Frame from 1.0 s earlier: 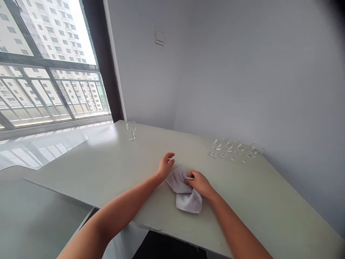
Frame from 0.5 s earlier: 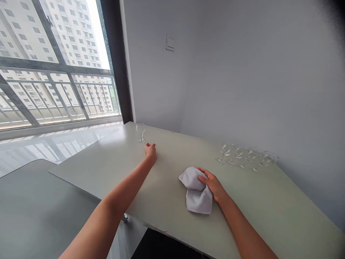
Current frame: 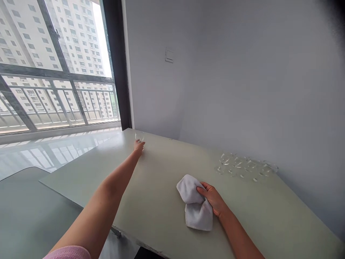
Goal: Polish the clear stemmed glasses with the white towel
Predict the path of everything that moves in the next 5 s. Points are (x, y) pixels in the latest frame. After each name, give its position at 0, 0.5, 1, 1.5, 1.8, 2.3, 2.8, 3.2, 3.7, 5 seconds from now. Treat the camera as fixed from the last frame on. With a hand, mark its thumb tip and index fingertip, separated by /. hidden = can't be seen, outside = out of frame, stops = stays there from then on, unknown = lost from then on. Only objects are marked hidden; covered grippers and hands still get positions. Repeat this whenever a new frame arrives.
white towel: (195, 204) (202, 194) (207, 193) (223, 178) (186, 186) (196, 188) (197, 198) (197, 195) (199, 210) (211, 208)
clear stemmed glass: (140, 140) (175, 158) (188, 170) (188, 170) (185, 172) (197, 180) (198, 188) (197, 187) (200, 196) (213, 203)
left hand: (144, 140)/(143, 140) (176, 161)/(174, 159) (187, 175)/(182, 162) (188, 177)/(182, 162) (188, 179)/(183, 163) (191, 181)/(195, 170) (190, 184)/(198, 177) (191, 190)/(193, 177) (197, 207)/(195, 189) (199, 201)/(199, 194)
right hand: (197, 188)/(196, 186) (209, 179)/(205, 177) (218, 177)/(216, 179) (220, 175)/(222, 169) (189, 183)/(185, 171) (207, 184)/(196, 178) (201, 197)/(194, 190) (197, 198)/(194, 198) (203, 213)/(206, 211) (212, 211)/(208, 212)

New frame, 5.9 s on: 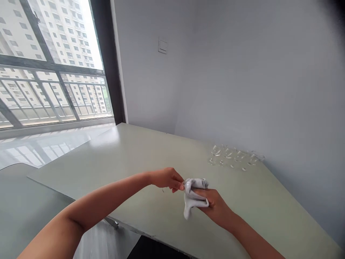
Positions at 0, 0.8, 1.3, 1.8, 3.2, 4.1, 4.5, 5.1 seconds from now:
white towel: (194, 196) (194, 187) (190, 192) (197, 194) hidden (171, 181) (177, 181) (180, 191)
clear stemmed glass: (187, 186) (191, 176) (185, 182) (188, 186) (192, 159) (172, 161) (172, 144) (204, 156)
left hand: (185, 188)/(181, 190) (182, 178)/(184, 174) (182, 185)/(179, 187) (183, 190)/(180, 193) (186, 165)/(188, 156) (175, 152)/(175, 156) (176, 143)/(171, 137) (202, 168)/(194, 147)
right hand: (192, 201)/(188, 200) (194, 188)/(193, 191) (191, 198)/(188, 199) (198, 200)/(191, 199) unknown

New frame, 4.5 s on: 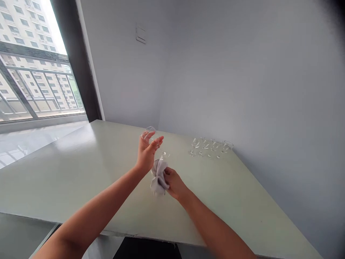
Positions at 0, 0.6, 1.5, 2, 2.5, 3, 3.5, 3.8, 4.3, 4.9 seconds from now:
white towel: (159, 177) (163, 186) (163, 186) (165, 187) (173, 182) (184, 171) (169, 175) (173, 168) (134, 139) (128, 153)
clear stemmed glass: (153, 140) (185, 150) (228, 153) (227, 157) stops
left hand: (157, 139)/(152, 134) (183, 161)/(175, 142) (157, 165)/(155, 157) (155, 197)/(155, 187) (170, 169)/(171, 170) (165, 147)/(170, 150) (174, 182)/(175, 166) (179, 183)/(180, 167) (141, 144)/(140, 138) unknown
right hand: (160, 171)/(157, 171) (181, 160)/(179, 159) (222, 162)/(224, 162) (168, 191)/(172, 186) (172, 181)/(176, 172) (197, 184)/(198, 184) (185, 182)/(183, 183) (188, 179)/(186, 182) (197, 174)/(198, 176) (199, 172)/(200, 174)

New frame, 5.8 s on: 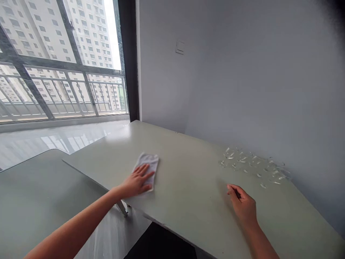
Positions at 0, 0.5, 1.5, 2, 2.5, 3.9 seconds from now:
white towel: (146, 172) (158, 174) (208, 149) (229, 193) (327, 256) (228, 223)
left hand: (149, 187)/(152, 173) (166, 187)/(166, 174) (172, 185)/(175, 173) (174, 187)/(177, 178) (175, 186)/(176, 180) (228, 158)/(227, 157)
right hand: (228, 188)/(227, 189) (213, 184)/(209, 184) (201, 146)/(206, 145) (220, 197)/(220, 182) (303, 238)/(316, 235) (230, 160)/(232, 160)

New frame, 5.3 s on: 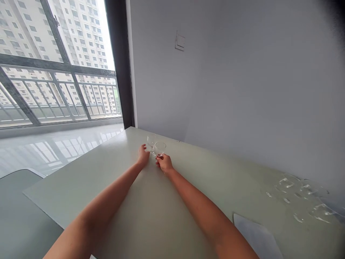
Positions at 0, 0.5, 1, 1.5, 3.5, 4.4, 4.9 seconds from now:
clear stemmed glass: (315, 214) (315, 214) (315, 214) (315, 214) (313, 214) (165, 188) (136, 172)
clear stemmed glass: (160, 151) (149, 152) (143, 146) (147, 152) stops
clear stemmed glass: (282, 187) (282, 187) (283, 189) (218, 177) (145, 157) (143, 160) (143, 160)
left hand: (150, 154)/(148, 147) (154, 159)/(152, 156) (146, 153)/(145, 153) (189, 185)/(187, 180) (143, 168)/(141, 161) (172, 195)/(171, 191) (143, 176)/(141, 174)
right hand: (157, 158)/(155, 155) (181, 175)/(177, 164) (269, 194)/(277, 189) (209, 184)/(208, 176) (306, 223)/(318, 219) (179, 215)/(172, 200) (266, 208)/(261, 205)

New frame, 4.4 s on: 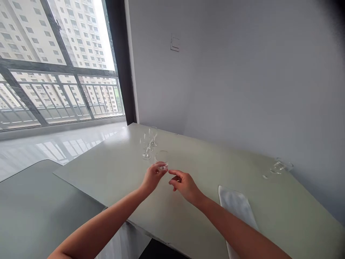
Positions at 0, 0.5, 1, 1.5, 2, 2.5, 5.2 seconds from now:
white towel: (239, 216) (239, 216) (239, 216) (239, 216) (239, 216) (239, 216) (275, 187)
clear stemmed glass: (162, 161) (138, 154) stops
clear stemmed glass: (277, 168) (277, 168) (277, 169) (234, 157) (163, 176) (133, 169) (137, 164)
left hand: (167, 169)/(167, 167) (145, 158)/(143, 159) (143, 159)/(142, 156) (134, 162)/(129, 151) (169, 188)/(169, 183) (139, 172)/(138, 171) (175, 216)/(181, 215)
right hand: (172, 180)/(167, 172) (242, 179)/(240, 178) (265, 170)/(271, 170) (223, 164)/(223, 162) (163, 189)/(158, 176) (207, 197)/(203, 189) (262, 178)/(267, 175)

